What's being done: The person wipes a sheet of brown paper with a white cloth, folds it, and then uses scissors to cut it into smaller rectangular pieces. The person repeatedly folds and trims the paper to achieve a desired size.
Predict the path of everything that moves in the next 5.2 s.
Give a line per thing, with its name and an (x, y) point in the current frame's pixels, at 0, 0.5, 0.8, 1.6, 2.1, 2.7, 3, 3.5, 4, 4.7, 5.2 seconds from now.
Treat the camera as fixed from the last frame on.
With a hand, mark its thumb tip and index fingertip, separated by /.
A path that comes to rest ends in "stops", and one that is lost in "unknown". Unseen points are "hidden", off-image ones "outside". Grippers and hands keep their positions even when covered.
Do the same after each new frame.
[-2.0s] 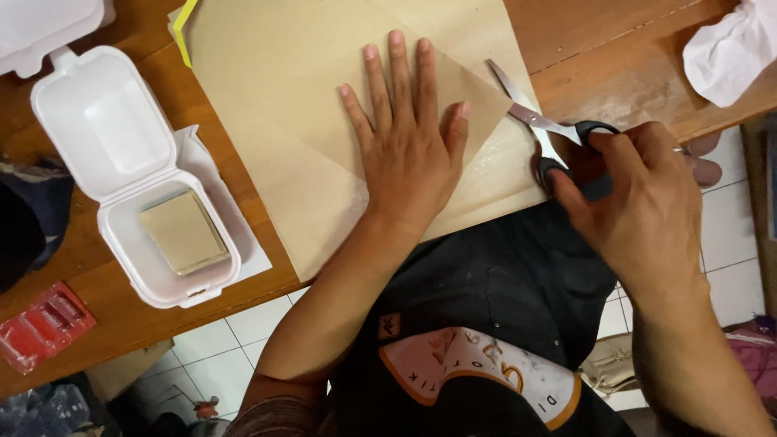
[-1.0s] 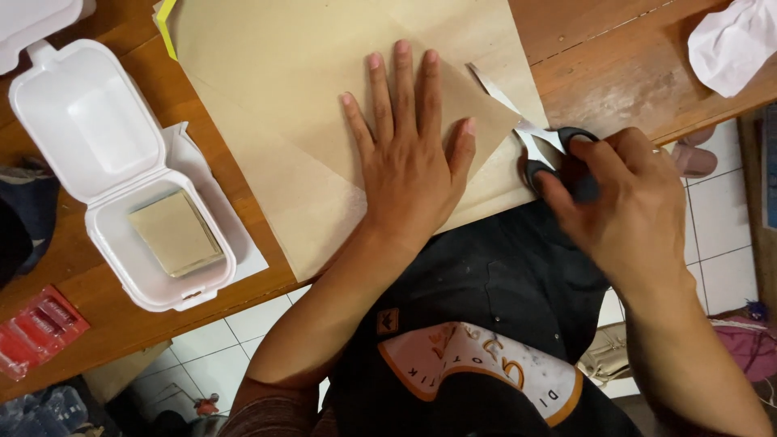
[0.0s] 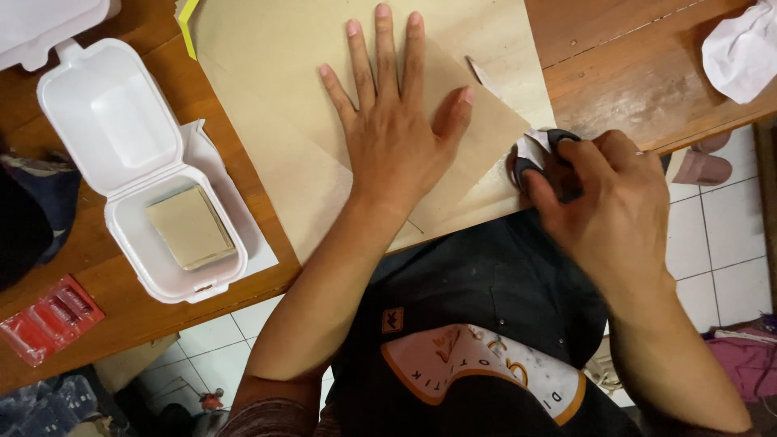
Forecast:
black-handled scissors: (532, 138) (548, 168) (542, 165) (542, 161) (525, 149) (512, 137) (530, 168) (514, 147) (504, 142) (484, 131) (476, 119)
folded brown paper piece: (393, 112) (412, 134) (410, 136) (407, 140) (404, 140) (401, 138) (419, 161) (412, 156) (410, 157) (399, 153) (399, 154)
left hand: (470, 91)/(414, 17) (472, 111)/(430, 45) (461, 99)/(418, 33) (444, 97)/(420, 34) (442, 99)/(408, 35) (441, 101)/(409, 37) (445, 111)/(398, 46) (434, 105)/(390, 43) (433, 106)/(391, 45) (392, 76)/(366, 17) (392, 79)/(364, 18)
right hand: (533, 176)/(560, 153) (550, 197)/(576, 176) (542, 199)/(571, 178) (537, 198)/(566, 176) (531, 187)/(547, 167) (540, 187)/(531, 157) (569, 216)/(554, 176) (543, 187)/(536, 157) (522, 190)/(519, 156) (507, 159)/(511, 150) (505, 151)/(504, 146)

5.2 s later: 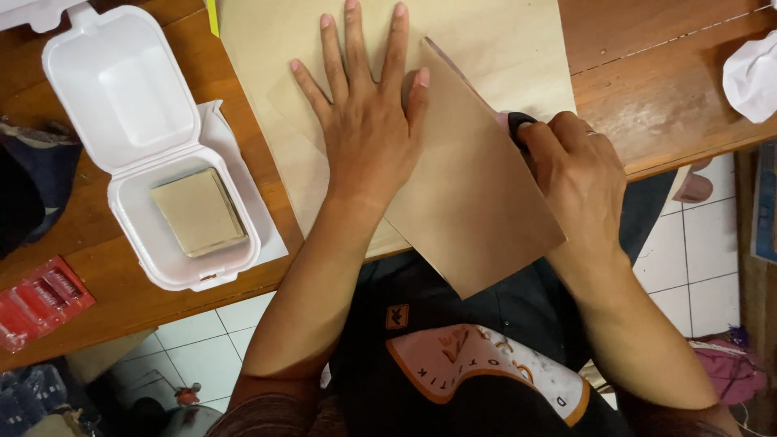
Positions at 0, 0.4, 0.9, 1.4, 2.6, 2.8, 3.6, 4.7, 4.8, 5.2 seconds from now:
black-handled scissors: (503, 120) (516, 134) (503, 116) (492, 103) (493, 101) (494, 96) (490, 86) outside stops
folded brown paper piece: (422, 151) (441, 166) (445, 166) (446, 167) (451, 164) (445, 161) (473, 173) (470, 147) (470, 145) (481, 131)
left hand: (423, 74)/(401, 10) (413, 63)/(374, 6) (417, 65)/(371, 9) (418, 71)/(371, 14) (383, 8)/(381, 9) (385, 9)/(386, 33) (402, 31)/(402, 54) (401, 26)/(363, 50) (398, 32)/(367, 50) (373, 17)/(375, 53)
right hand: (530, 154)/(528, 149) (548, 170)/(545, 152) (535, 157)/(532, 141) (522, 132)/(527, 137) (541, 139)/(527, 125) (542, 138)/(528, 118) (518, 113)/(521, 102) (534, 68)/(561, 55) (506, 108)/(520, 67) (535, 64)/(543, 58)

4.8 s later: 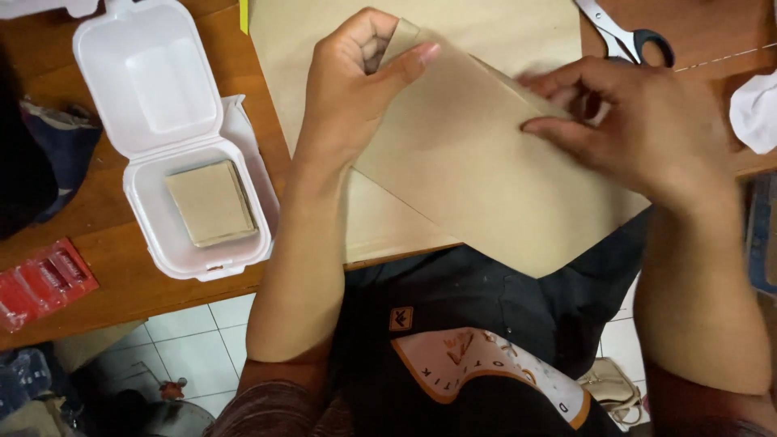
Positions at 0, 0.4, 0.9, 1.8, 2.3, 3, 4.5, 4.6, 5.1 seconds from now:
folded brown paper piece: (492, 158) (504, 145) (511, 125) (522, 92) (556, 119) (526, 98) (522, 83) (521, 82) (509, 100)
left hand: (435, 45)/(403, 59) (413, 29)/(409, 62) (381, 19)/(388, 51) (388, 33)/outside (356, 123)/(313, 49) (364, 106)/(346, 49) (435, 109)/(489, 78) (429, 109)/(477, 68) (433, 105)/(446, 71)
right hand: (528, 125)/(544, 87) (560, 86)/(567, 81) (663, 69)/(644, 80) (697, 91)/outside (700, 111)/(734, 100) (646, 108)/(670, 104) (478, 162)/(491, 119) (477, 160)/(484, 122) (650, 113)/(669, 24)

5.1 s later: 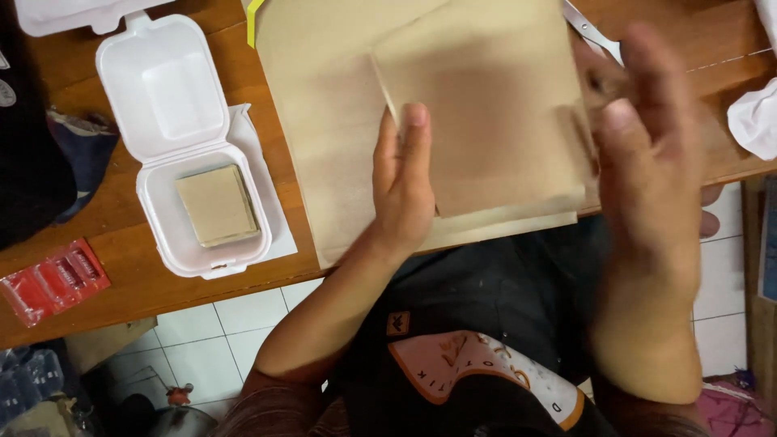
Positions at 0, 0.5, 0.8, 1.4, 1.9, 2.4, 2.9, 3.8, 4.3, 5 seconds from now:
folded brown paper piece: (488, 107) (511, 106) (521, 108) (513, 138) (463, 116) (511, 94) (497, 109) (487, 106) (472, 98) (482, 137)
left hand: (417, 112)/(430, 82) (434, 129)/(431, 87) (437, 132)/(433, 123) (425, 143)/(431, 127) (427, 132)/(436, 108) (427, 123)/(432, 109) (430, 114)/(432, 118) (427, 106)/(440, 94) (404, 105)/(403, 103) (391, 114)/(379, 74)
right hand: (613, 115)/(632, 34) (507, 130)/(520, 119) (506, 142)/(518, 110) (490, 152)/(511, 124) (441, 190)/(456, 89) (492, 172)/(596, 79) (532, 104)/(528, 89) (518, 95)/(516, 80) (514, 116)/(505, 87) (545, 152)/(555, 161)

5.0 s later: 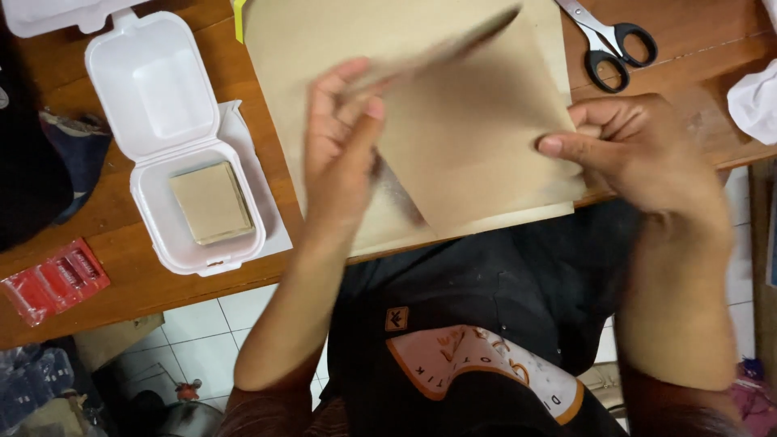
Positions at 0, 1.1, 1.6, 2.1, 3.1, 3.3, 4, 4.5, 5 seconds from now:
black-handled scissors: (595, 29) (595, 29) (595, 29) (595, 29) (597, 31) (605, 54) (533, 173) (534, 171) (559, 175)
folded brown paper piece: (474, 127) (497, 233) (483, 177) (429, 130) (434, 80) (408, 117) (395, 132) (390, 129) (425, 151)
left hand: (378, 106)/(366, 66) (468, 177)/(463, 177) (468, 108)/(412, 137) (378, 56)/(347, 90) (360, 66)/(356, 21) (329, 62)/(343, 46) (318, 72)/(293, 86) (359, 52)/(344, 61) (404, 112)/(398, 111)
right hand: (540, 142)/(550, 151) (551, 211)/(537, 212) (542, 157)/(524, 158) (595, 112)/(559, 92) (616, 69)/(632, 60) (605, 102)/(591, 120) (596, 208)/(536, 233) (601, 197)/(545, 231) (642, 208)/(573, 227)

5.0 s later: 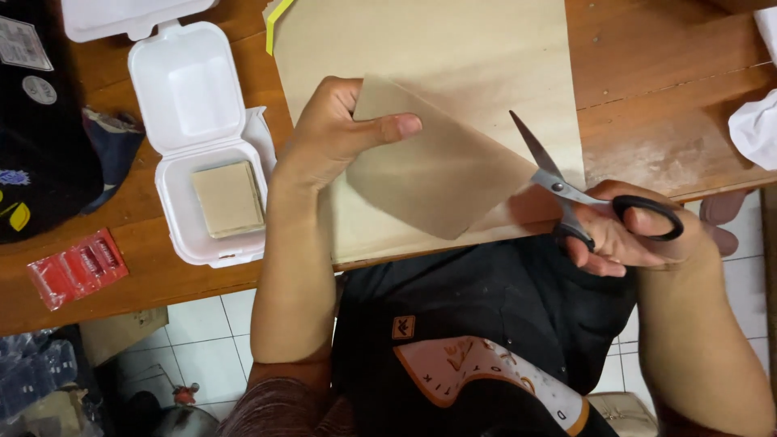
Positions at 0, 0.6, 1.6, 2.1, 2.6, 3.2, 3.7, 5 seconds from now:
black-handled scissors: (561, 189) (572, 185) (560, 180) (550, 190) (537, 184) (520, 172) (515, 170) (561, 74)
folded brown paper piece: (435, 160) (435, 163) (444, 174) (437, 175) (434, 175) (429, 178) (441, 184) (436, 138)
left hand: (417, 123)/(411, 122) (429, 135)/(426, 118) (444, 146)/(445, 123) (442, 143)/(445, 138) (439, 146)/(438, 144) (441, 145)/(437, 139) (443, 139)/(403, 158) (408, 79)/(405, 96)
right hand: (639, 222)/(574, 240) (651, 210)/(584, 211) (620, 201)/(588, 200) (604, 214)/(584, 240) (583, 205)/(572, 229) (552, 195)/(548, 218) (561, 191)/(565, 211) (582, 114)/(608, 101)

